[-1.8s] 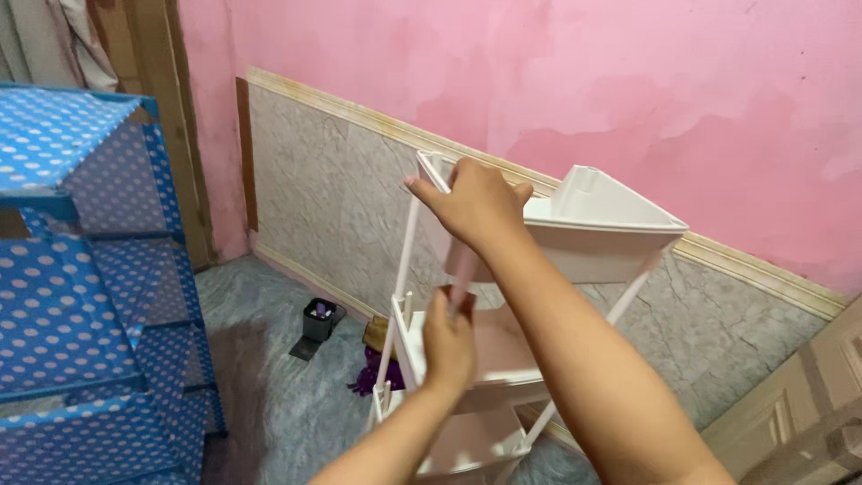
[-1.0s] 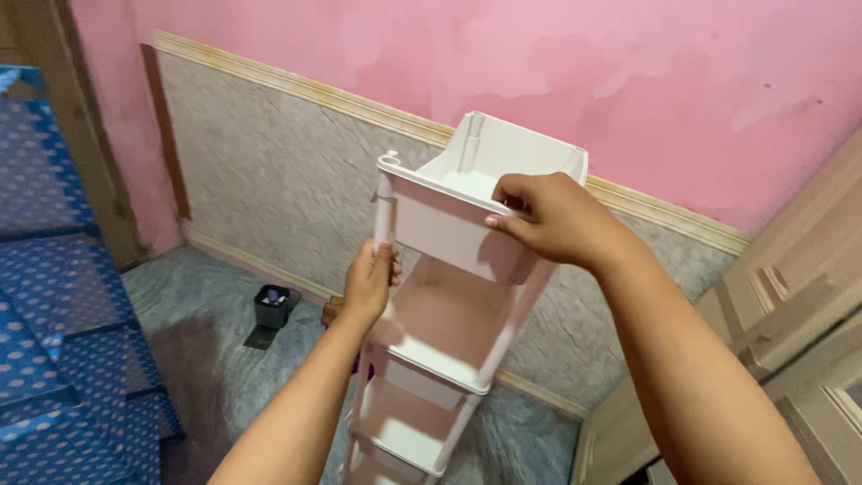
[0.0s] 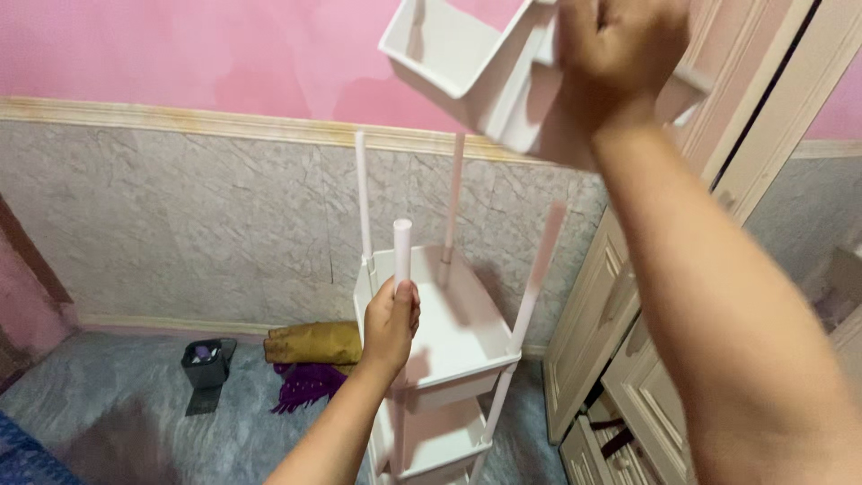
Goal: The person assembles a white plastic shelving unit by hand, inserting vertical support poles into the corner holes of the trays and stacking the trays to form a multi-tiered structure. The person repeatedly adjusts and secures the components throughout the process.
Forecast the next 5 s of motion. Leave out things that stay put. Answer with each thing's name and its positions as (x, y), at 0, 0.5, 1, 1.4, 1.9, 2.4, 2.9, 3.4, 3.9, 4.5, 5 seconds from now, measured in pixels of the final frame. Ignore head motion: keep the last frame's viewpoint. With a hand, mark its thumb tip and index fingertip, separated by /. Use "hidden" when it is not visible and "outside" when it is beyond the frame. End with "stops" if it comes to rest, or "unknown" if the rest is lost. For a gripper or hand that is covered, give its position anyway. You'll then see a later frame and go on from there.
white plastic tray: (437, 113) (458, 99) (328, 79) (37, 213) outside outside outside outside outside outside outside
left hand: (403, 283)/(414, 306) (356, 229)/(374, 218) (282, 174)/(287, 149) outside/(50, 307) outside outside outside outside outside outside outside

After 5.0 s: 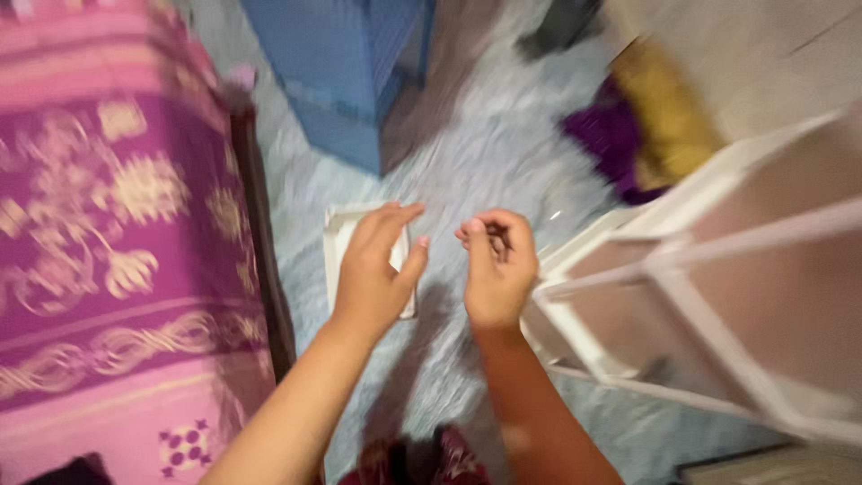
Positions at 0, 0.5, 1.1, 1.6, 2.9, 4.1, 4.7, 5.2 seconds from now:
white plastic shelving unit: (714, 296) (714, 296) outside outside outside outside outside outside
left hand: (425, 243)/(421, 209) outside outside outside outside outside outside outside

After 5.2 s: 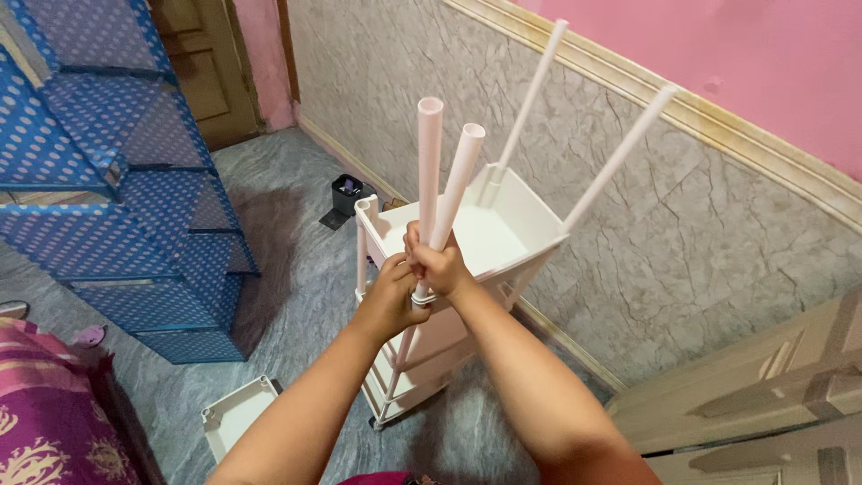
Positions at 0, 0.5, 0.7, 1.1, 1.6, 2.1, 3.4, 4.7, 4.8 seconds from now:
white plastic shelving unit: (451, 296) (446, 309) (440, 304) (432, 300) (444, 295) (417, 289) (390, 274) (380, 277) (376, 265)
bunch of white plastic poles: (442, 202) (506, 124) (490, 148) (504, 146) (637, 211) (583, 184) (533, 194) (634, 168) (666, 95)
left hand: (424, 311)/(425, 281) (411, 316)/(413, 292) (402, 302)/(407, 283) (387, 275)/(383, 264) (377, 260)/(379, 246) (335, 246)/(337, 239) (484, 302)/(465, 293) (465, 319)/(448, 308) (456, 310)/(438, 299)
right hand: (414, 252)/(422, 255) (454, 196)/(467, 198) (444, 200)/(455, 205) (456, 197)/(464, 203) (575, 217)/(593, 226) (528, 213)/(550, 205) (478, 228)/(490, 235) (527, 220)/(543, 208) (567, 166)/(585, 156)

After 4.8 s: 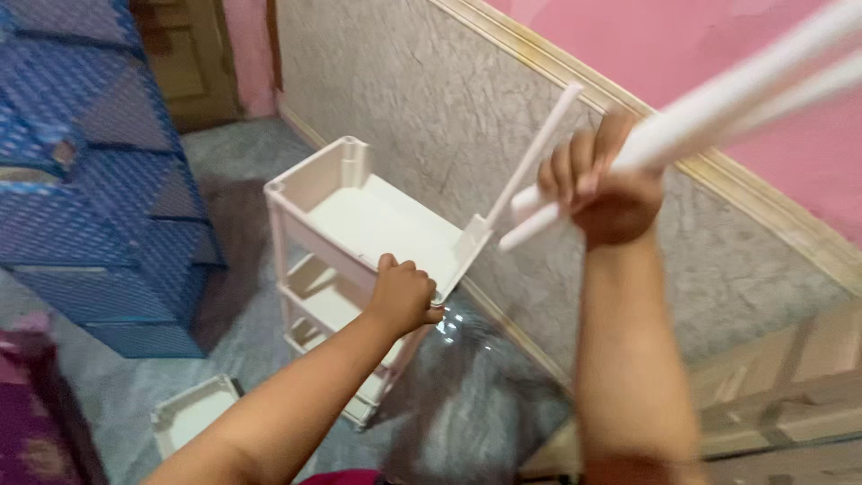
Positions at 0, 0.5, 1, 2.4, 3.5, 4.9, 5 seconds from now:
white plastic shelving unit: (364, 269) (452, 302) stops
bunch of white plastic poles: (680, 135) (428, 150) (206, 217) (147, 454) (192, 473) outside outside
left hand: (443, 320)/(425, 308) (355, 223)/(374, 205) (235, 273)/(221, 232) (150, 479)/(146, 461) (265, 465)/(261, 454) outside outside
right hand: (576, 193)/(594, 184) (377, 214)/(395, 210) (236, 230)/(223, 255) (162, 469)/(163, 469) (194, 478)/(196, 476) (241, 484)/(239, 476) (241, 484)/(235, 476)

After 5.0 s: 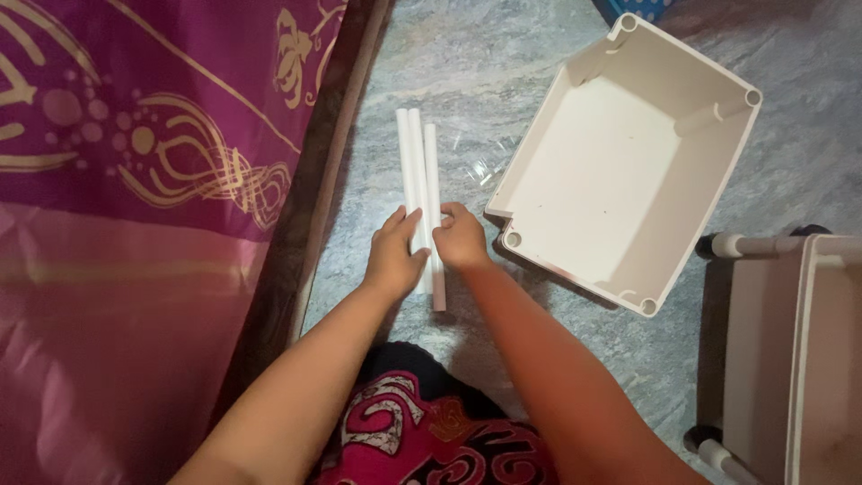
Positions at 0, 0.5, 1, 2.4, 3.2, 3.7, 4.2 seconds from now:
bunch of white plastic poles: (423, 206) (426, 210) (723, 336) stops
left hand: (423, 253)/(417, 208) (414, 271)/(413, 217) (617, 191)/(670, 72) unknown
right hand: (440, 229)/(442, 209) (445, 239)/(443, 208) (638, 141)/(661, 80) unknown

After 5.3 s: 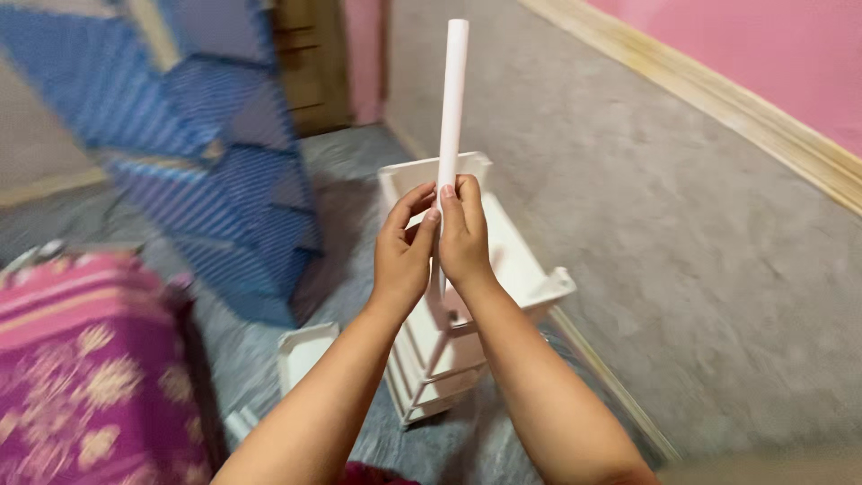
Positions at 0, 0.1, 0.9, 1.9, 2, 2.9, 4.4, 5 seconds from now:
white plastic shelving unit: (465, 290) (465, 290) (465, 290) (465, 290) (465, 290) (465, 290) (465, 290) (449, 266)
white plastic pole: (448, 155) (393, 167) (155, 343) (279, 430) (286, 432) (299, 435) (299, 406) (299, 406)
left hand: (434, 212)/(431, 185) (392, 220)/(387, 191) (190, 375)/(171, 350) (292, 441)/(284, 433) (296, 445)/(290, 437) (304, 444)/(303, 437) (416, 319)/(422, 290) (440, 342)/(419, 321)
right hand: (448, 185)/(438, 189) (402, 194)/(391, 199) (184, 355)/(187, 353) (292, 434)/(283, 428) (299, 440)/(290, 434) (301, 445)/(303, 439) (457, 296)/(458, 283) (445, 326)/(463, 305)

